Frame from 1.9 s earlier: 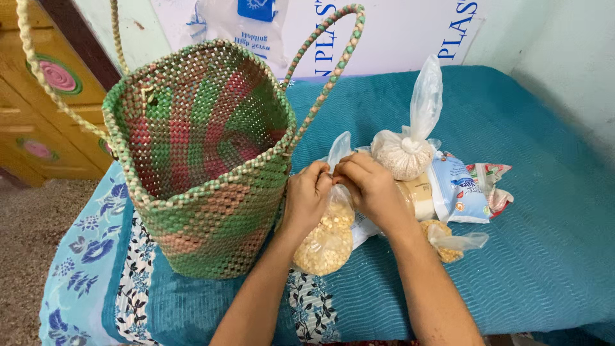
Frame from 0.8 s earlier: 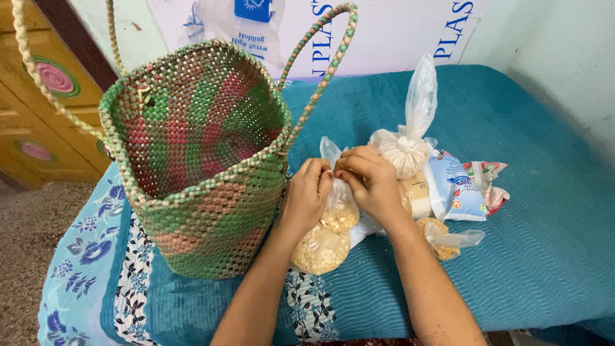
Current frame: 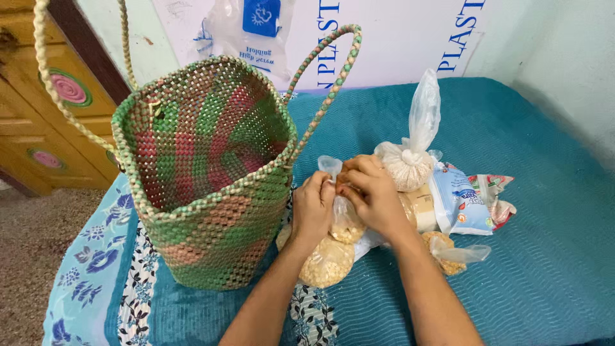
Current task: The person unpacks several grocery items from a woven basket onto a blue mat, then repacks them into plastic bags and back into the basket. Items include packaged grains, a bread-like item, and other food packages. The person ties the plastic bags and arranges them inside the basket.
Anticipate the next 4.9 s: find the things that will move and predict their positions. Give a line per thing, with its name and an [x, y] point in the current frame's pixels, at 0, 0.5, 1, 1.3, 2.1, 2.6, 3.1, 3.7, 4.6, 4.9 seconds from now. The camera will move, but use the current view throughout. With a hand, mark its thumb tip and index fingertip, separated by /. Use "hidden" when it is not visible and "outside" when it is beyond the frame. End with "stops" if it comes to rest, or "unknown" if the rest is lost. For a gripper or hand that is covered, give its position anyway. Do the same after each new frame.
clear plastic bag with a few pale nuts: [345, 215] [342, 205] [344, 204] [342, 205] [351, 186] [358, 141] [332, 145] [325, 152] [335, 163] [365, 166]
left hand: [328, 180]/[329, 179] [323, 174]/[324, 171] [321, 177]/[327, 172] [320, 174]/[323, 173] [324, 170]/[329, 165] [306, 166]/[311, 133] [339, 177]/[328, 159] [337, 191]/[339, 176] [347, 183]/[309, 149] [325, 190]/[344, 177]
right hand: [339, 191]/[342, 182] [346, 184]/[345, 175] [347, 180]/[350, 180] [345, 184]/[345, 170] [404, 144]/[401, 141] [462, 139]/[449, 131] [362, 167]/[367, 144] [349, 160]/[347, 146] [358, 197]/[355, 169] [401, 180]/[405, 124]

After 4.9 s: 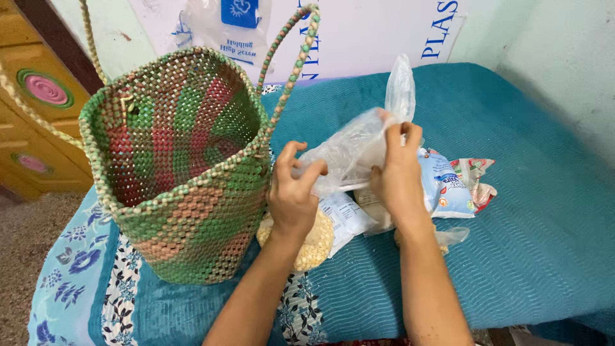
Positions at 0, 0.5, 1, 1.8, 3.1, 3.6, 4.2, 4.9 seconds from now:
clear plastic bag with a few pale nuts: [344, 157] [322, 145] [324, 144] [329, 144] [334, 159] [356, 178] [375, 211] [385, 227]
round bag of yellow split lentils: [304, 241] [304, 241] [292, 251] [326, 153] [341, 177] [356, 215] [388, 255] [384, 258]
left hand: [304, 182]/[323, 168] [308, 170]/[301, 133] [299, 167]/[304, 131] [298, 172]/[306, 133] [314, 105]/[327, 96] [301, 103]/[312, 109] [314, 154]/[329, 148] [367, 199]/[338, 219]
right hand: [380, 170]/[381, 113] [338, 197]/[329, 186] [303, 266]/[278, 237] [337, 167]/[346, 118] [356, 126]/[364, 119] [446, 89]/[437, 95] [432, 119]/[438, 116] [417, 108]/[432, 100]

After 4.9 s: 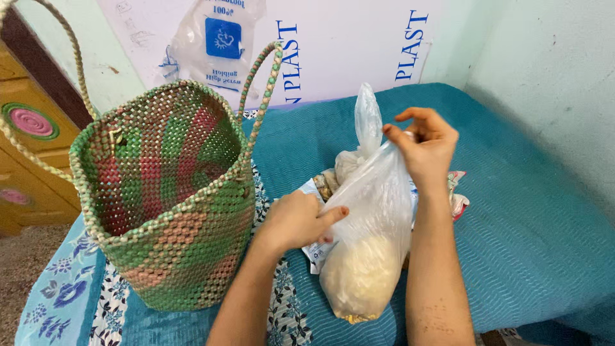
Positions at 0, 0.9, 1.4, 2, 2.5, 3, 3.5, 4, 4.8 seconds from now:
clear plastic bag with a few pale nuts: [365, 240] [316, 229] [342, 240] [319, 224] [316, 227] [314, 224] [321, 228] [364, 222] [341, 221]
round bag of yellow split lentils: [361, 271] [313, 246] [344, 259] [316, 243] [315, 243] [314, 241] [319, 246] [367, 243] [340, 232]
left hand: [347, 215]/[321, 236] [333, 167]/[342, 181] [340, 211]/[350, 203] [310, 163]/[317, 146] [305, 164]/[305, 151] [314, 174]/[320, 175] [305, 150]/[315, 169] [373, 202]/[357, 200] [326, 179]/[315, 188]
right hand: [387, 128]/[399, 120] [328, 196]/[334, 187] [336, 166]/[330, 169] [338, 143]/[331, 154] [321, 156]/[316, 152] [318, 178]/[330, 156] [320, 179]/[322, 172] [396, 146]/[400, 143] [404, 169]/[399, 174]

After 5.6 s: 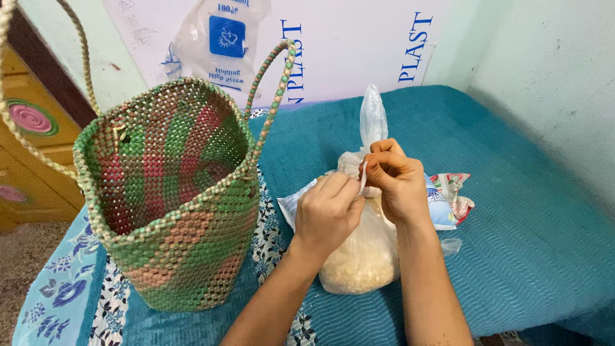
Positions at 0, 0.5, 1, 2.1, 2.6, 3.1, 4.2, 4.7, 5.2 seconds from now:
clear plastic bag with a few pale nuts: [359, 248] [357, 242] [357, 242] [355, 242] [357, 264] [91, 111] [181, 202] hidden hidden
round bag of yellow split lentils: [358, 267] [357, 261] [357, 258] [354, 259] [353, 279] [119, 113] [176, 209] hidden hidden
knotted bag of white grains with long tail: [353, 163] [353, 163] [353, 163] [353, 163] [353, 163] [353, 163] [360, 228] [148, 139] [158, 176]
pale blue and white packet with barcode: [293, 209] [293, 209] [293, 209] [293, 209] [293, 209] [293, 209] [293, 209] [293, 209] [305, 226]
left hand: [356, 189]/[355, 188] [339, 180]/[339, 174] [315, 164]/[336, 184] [348, 199]/[324, 189] [368, 241]/[350, 243] outside [365, 207]/[347, 199] [112, 117]/[126, 121] [183, 142]/[178, 117]
right hand: [368, 164]/[366, 165] [349, 172]/[351, 160] [335, 198]/[338, 167] [354, 165]/[357, 162] [386, 175]/[378, 176] [381, 148]/[378, 152] [366, 179]/[354, 171] [331, 195]/[334, 189] [300, 251]/[315, 200]

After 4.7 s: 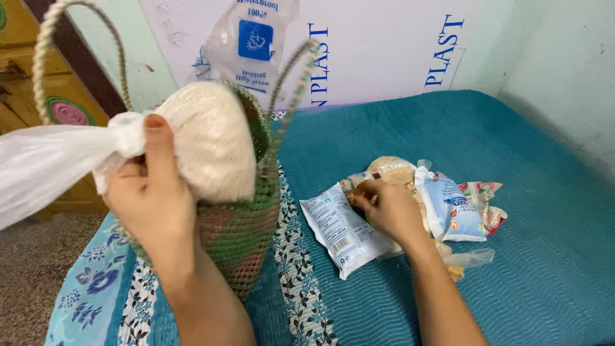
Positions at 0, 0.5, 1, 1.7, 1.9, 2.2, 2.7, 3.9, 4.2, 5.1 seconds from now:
knotted bag of white grains with long tail: [197, 142] [221, 171] [239, 193] stops
pale blue and white packet with barcode: [341, 229] [330, 230] [363, 204] [239, 192] [119, 159] [207, 177] hidden hidden hidden hidden
green and gold food packet: [396, 185] [396, 185] [396, 185] [396, 185] [396, 185] [381, 212] [387, 192] [195, 143] [185, 193] [185, 193]
clear bag of pale yellow flakes: [389, 165] [389, 165] [389, 165] [389, 165] [389, 165] [389, 165] [389, 165] [388, 184] [384, 186] [393, 205]
left hand: [162, 121]/[172, 125] [224, 146]/[220, 122] [351, 214]/[349, 152] [257, 217]/[228, 224] [151, 175]/[118, 187] [161, 155]/[162, 135] [276, 169]/[284, 147] [207, 139]/[169, 114] [203, 146]/[193, 132] [380, 243]/[368, 153]
right hand: [356, 201]/[359, 195] [324, 256]/[339, 206] [364, 210]/[361, 177] [380, 171]/[387, 160] [375, 182]/[386, 174] [353, 216]/[372, 177] [397, 168]/[399, 169] [398, 196]/[410, 175] [391, 197]/[407, 173] [410, 167]/[411, 160]

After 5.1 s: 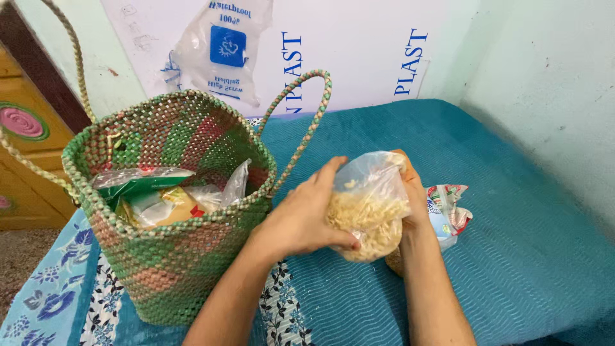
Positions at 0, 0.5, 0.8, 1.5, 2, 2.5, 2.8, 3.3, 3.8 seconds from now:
clear bag of pale yellow flakes: [369, 207] [352, 215] [349, 241] [352, 229] [349, 232] [343, 234] [344, 232] [348, 222] [341, 222]
left hand: [357, 244]/[344, 155] [328, 210]/[338, 183] [312, 226]/[330, 209] [336, 207]/[337, 190] [346, 200]/[348, 186] [341, 195]/[345, 182] [337, 190]/[331, 163] [338, 181]/[339, 174] [334, 174]/[329, 171]
right hand: [384, 169]/[385, 163] [357, 196]/[363, 176] [361, 200]/[358, 187] [361, 189]/[358, 178] [354, 184]/[355, 179] [351, 195]/[351, 189] [342, 198]/[340, 183] [344, 187]/[348, 178] [340, 192]/[339, 178]

